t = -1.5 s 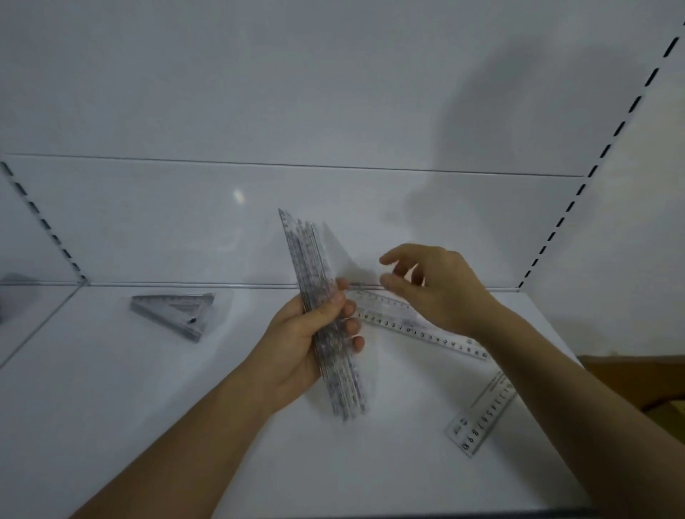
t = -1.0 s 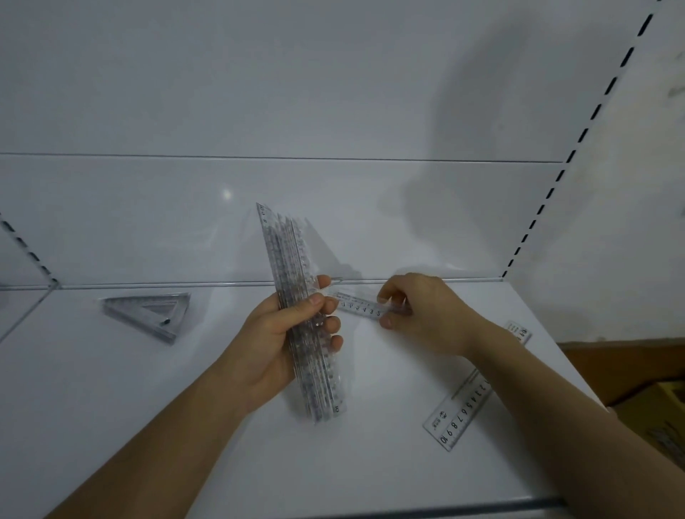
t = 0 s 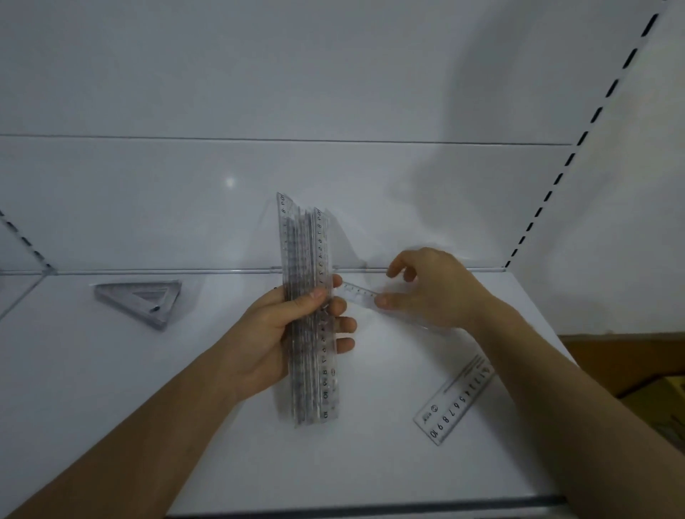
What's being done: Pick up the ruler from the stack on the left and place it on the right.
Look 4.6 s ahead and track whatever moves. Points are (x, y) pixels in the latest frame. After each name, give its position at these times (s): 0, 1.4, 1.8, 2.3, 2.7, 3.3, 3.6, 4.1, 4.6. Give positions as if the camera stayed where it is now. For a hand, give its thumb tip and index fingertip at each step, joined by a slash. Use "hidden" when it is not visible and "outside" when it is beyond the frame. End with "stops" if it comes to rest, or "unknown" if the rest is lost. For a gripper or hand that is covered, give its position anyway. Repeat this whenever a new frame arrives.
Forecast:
stack of clear straight rulers: (308, 312) (322, 334) (312, 318) (316, 326) (333, 344) (330, 344) (249, 332) (204, 393) (295, 303)
clear ruler with faint markings: (392, 305) (456, 289) (355, 303) hidden hidden hidden hidden hidden hidden
clear ruler with bold numbers: (467, 387) (467, 387) (467, 387) (467, 387) (552, 376) (345, 373) hidden hidden hidden
clear triangle ruler: hidden (278, 286) (278, 286) (278, 286) (278, 286) (278, 286) (279, 294) (280, 306) (271, 308)
left hand: (329, 294)/(348, 283) (348, 317)/(367, 306) (331, 292)/(344, 283) (343, 304)/(342, 301) (359, 328)/(366, 313) (354, 335)/(376, 319) (272, 303)/(283, 289) (224, 376)/(244, 346) (323, 341)/(328, 298)
right hand: (374, 294)/(388, 277) (520, 289)/(518, 278) (400, 300)/(391, 290) (473, 312)/(502, 280) (538, 286)/(562, 288) (361, 238)/(365, 227) (339, 255)/(324, 244) (276, 309)/(283, 292) (251, 244)/(293, 176)

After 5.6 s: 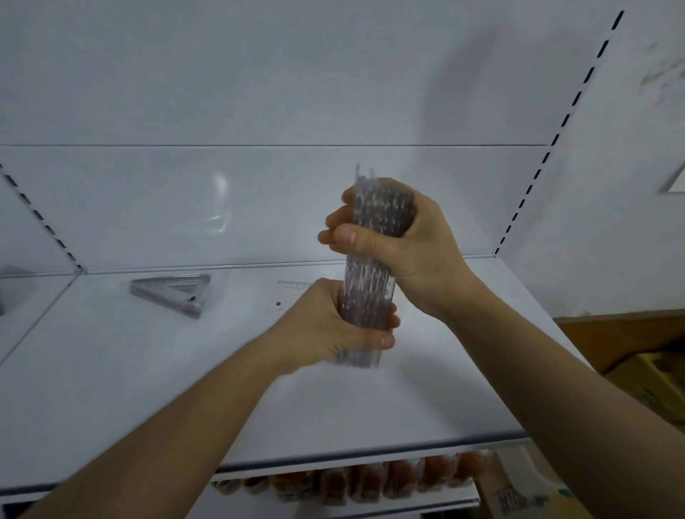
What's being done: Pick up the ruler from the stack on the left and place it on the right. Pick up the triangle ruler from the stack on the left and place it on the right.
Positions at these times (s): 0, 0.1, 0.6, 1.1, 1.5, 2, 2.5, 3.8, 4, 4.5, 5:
stack of clear straight rulers: (370, 272) (377, 272) (376, 295) (385, 303) (388, 313) (393, 304) (399, 296) (411, 294) (412, 294) (409, 296) (404, 285)
left hand: (390, 337)/(389, 314) (378, 341)/(381, 320) (345, 341)/(343, 327) (374, 322)/(377, 296) (366, 319)/(372, 311) (375, 309)/(378, 304) (354, 316)/(351, 298) (336, 317)/(340, 305) (335, 317)/(340, 304) (335, 317)/(333, 302) (329, 307)/(328, 292)
right hand: (341, 234)/(349, 209) (367, 223)/(378, 192) (404, 298)/(410, 214) (421, 338)/(417, 306) (429, 328)/(412, 302) (434, 313)/(419, 294) (434, 310)/(419, 284) (458, 311)/(462, 293) (464, 305)/(475, 291) (465, 306)/(471, 288) (459, 298)/(466, 286)

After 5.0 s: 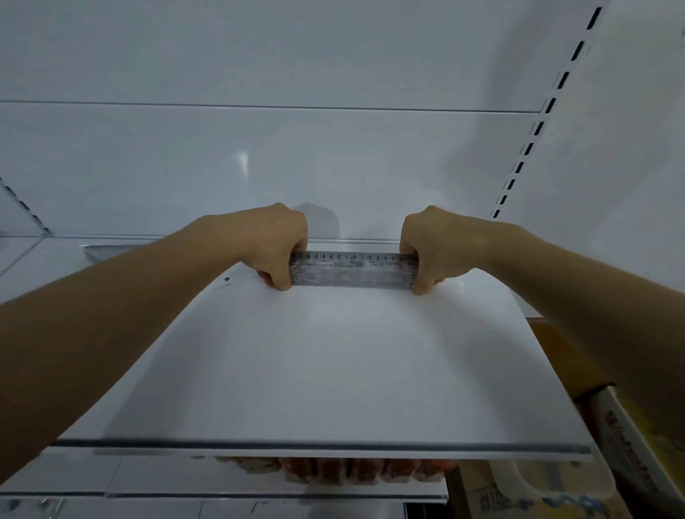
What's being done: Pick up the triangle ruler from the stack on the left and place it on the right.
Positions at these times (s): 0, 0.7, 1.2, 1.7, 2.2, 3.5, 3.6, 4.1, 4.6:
stack of clear straight rulers: (352, 269) (319, 267) stops
clear triangle ruler: (232, 276) (240, 265) (133, 354) (87, 325) (71, 228) (127, 254) (128, 255) (125, 256) (122, 255)
left hand: (280, 287)/(278, 271) (217, 283)/(227, 287) (86, 491)/(151, 405) (26, 329)/(33, 334) (24, 247)/(21, 233) (89, 251)/(96, 245) (94, 252)/(97, 248) (96, 257)/(97, 248) (95, 259)/(99, 243)
right hand: (423, 287)/(431, 275) (290, 253)/(293, 242) (206, 291)/(202, 291) (136, 311)/(127, 329) (111, 250)/(109, 249) (173, 253)/(141, 250) (172, 256)/(141, 254) (103, 289)/(142, 238) (132, 280)/(146, 271)

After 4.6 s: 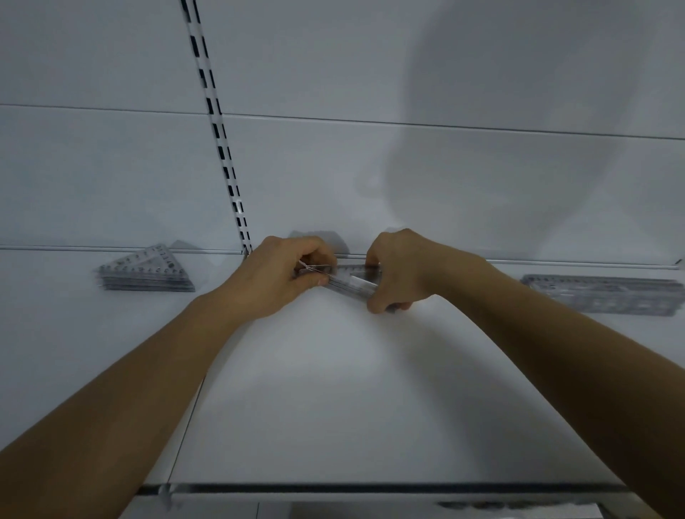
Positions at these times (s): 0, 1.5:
left hand: (327, 280)/(335, 264) (300, 278)/(302, 273)

